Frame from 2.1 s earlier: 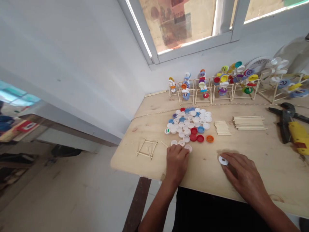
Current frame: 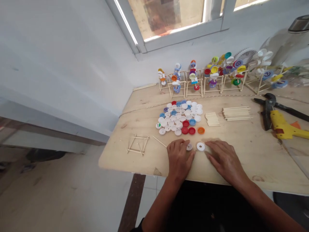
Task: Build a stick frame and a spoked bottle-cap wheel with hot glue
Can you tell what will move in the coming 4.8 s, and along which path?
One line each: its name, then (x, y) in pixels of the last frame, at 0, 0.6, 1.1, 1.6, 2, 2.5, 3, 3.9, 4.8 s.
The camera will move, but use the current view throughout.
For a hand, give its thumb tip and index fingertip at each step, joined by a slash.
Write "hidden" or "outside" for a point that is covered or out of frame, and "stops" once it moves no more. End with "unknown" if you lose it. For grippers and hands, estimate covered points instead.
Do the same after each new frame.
white bottle cap with dark center hole: (201, 146) (202, 146) (202, 146) (201, 148) (201, 146) (201, 146) (201, 146) (212, 151) (212, 152)
plain white bottle cap: (189, 147) hidden hidden hidden hidden hidden hidden (178, 143) (178, 143)
short wooden stick: hidden hidden hidden hidden hidden hidden (213, 126) (219, 154) (219, 154)
left hand: (193, 152)/(190, 142) (203, 151)/(202, 144) (204, 151)/(203, 144) (202, 151)/(202, 144) (202, 151)/(201, 141) (188, 150)/(192, 142) (201, 151)/(199, 143) (216, 158)/(211, 147) (215, 157)/(211, 150)
right hand: (209, 154)/(205, 144) (214, 155)/(210, 147) (208, 138)/(204, 133) (200, 133)/(193, 130) (219, 127)/(216, 126) (218, 126)/(217, 127) (219, 128)/(218, 130) (223, 156)/(223, 157) (224, 155)/(220, 156)

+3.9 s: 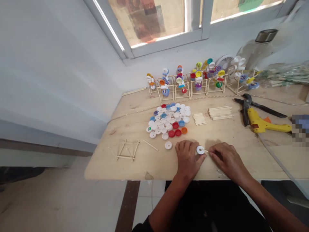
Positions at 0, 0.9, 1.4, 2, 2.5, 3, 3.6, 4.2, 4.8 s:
short wooden stick: (207, 151) (206, 151) (206, 151) (205, 152) (207, 150) (211, 140) stops
yellow hot glue gun: (261, 123) (261, 123) (261, 123) (261, 123) (261, 123) (261, 123) (258, 123) (267, 128) (230, 163)
right hand: (210, 153)/(210, 154) (210, 152)/(208, 153) (210, 151)/(207, 154) (210, 151)/(206, 153) (211, 149)/(208, 152) (228, 141)/(225, 139) (266, 128)/(262, 118) (259, 139)/(258, 131) (225, 172)/(222, 169)

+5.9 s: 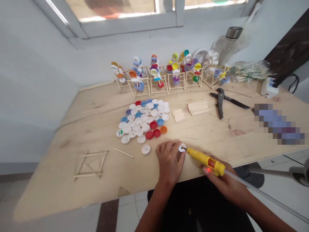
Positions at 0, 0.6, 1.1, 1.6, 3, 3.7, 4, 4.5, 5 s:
yellow hot glue gun: (208, 162) (208, 164) (211, 163) (209, 162) (209, 161) (209, 161) (209, 162) (209, 160) (215, 157)
right hand: (207, 169)/(202, 165) (206, 171)/(204, 172) (208, 171)/(207, 170) (207, 170)/(206, 169) (205, 168)/(204, 165) (205, 169)/(203, 164) (206, 169)/(204, 165) (205, 167)/(204, 163) (208, 165)/(207, 162)

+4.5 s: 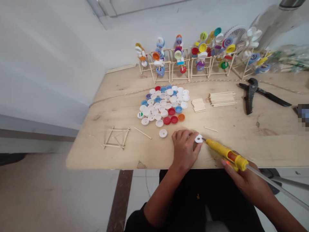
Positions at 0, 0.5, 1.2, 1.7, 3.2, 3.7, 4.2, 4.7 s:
short wooden stick: (211, 129) (211, 129) (211, 129) (211, 129) (211, 129) (207, 131) (204, 137) (204, 137)
yellow hot glue gun: (229, 155) (237, 153) (242, 161) (282, 120) (263, 109) stops
right hand: (223, 161)/(221, 157) (227, 160)/(224, 156) (230, 168)/(226, 158) (267, 124)/(268, 118) (222, 133)/(221, 132) (211, 133)/(212, 134) (207, 137)/(208, 139) (208, 137)/(208, 139)

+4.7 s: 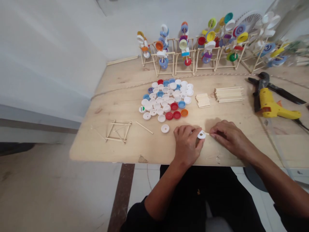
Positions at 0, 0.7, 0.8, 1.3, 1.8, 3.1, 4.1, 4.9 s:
short wooden stick: (208, 134) (208, 135) (208, 135) (208, 135) (208, 135) (210, 134) (211, 131) (202, 125)
left hand: (202, 138)/(202, 131) (202, 138)/(202, 131) (202, 139)/(203, 131) (202, 139)/(202, 131) (203, 139)/(203, 132) (201, 146)/(205, 136) (199, 145)/(201, 131) (198, 144)/(200, 135)
right hand: (211, 134)/(212, 136) (210, 135)/(211, 137) (210, 135)/(211, 137) (210, 135)/(211, 137) (210, 135)/(211, 136) (216, 136)/(215, 137) (226, 138)/(224, 128) (211, 142)/(211, 138)

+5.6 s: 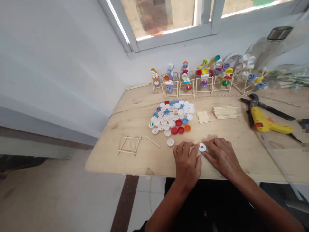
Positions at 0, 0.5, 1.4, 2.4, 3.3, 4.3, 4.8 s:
long wooden stick: hidden hidden hidden (207, 144) (229, 130) stops
short wooden stick: hidden hidden hidden hidden (204, 121) (208, 149) (208, 149)
left hand: (197, 156)/(200, 147) (203, 153)/(202, 145) (203, 156)/(202, 145) (202, 154)/(201, 142) (198, 154)/(198, 144) (203, 154)/(202, 146) (202, 154)/(202, 146)
right hand: (204, 151)/(203, 145) (212, 152)/(211, 149) (224, 119)/(222, 120) (213, 145)/(214, 149) (207, 122)/(207, 123) (213, 150)/(213, 153) (212, 150)/(213, 154)

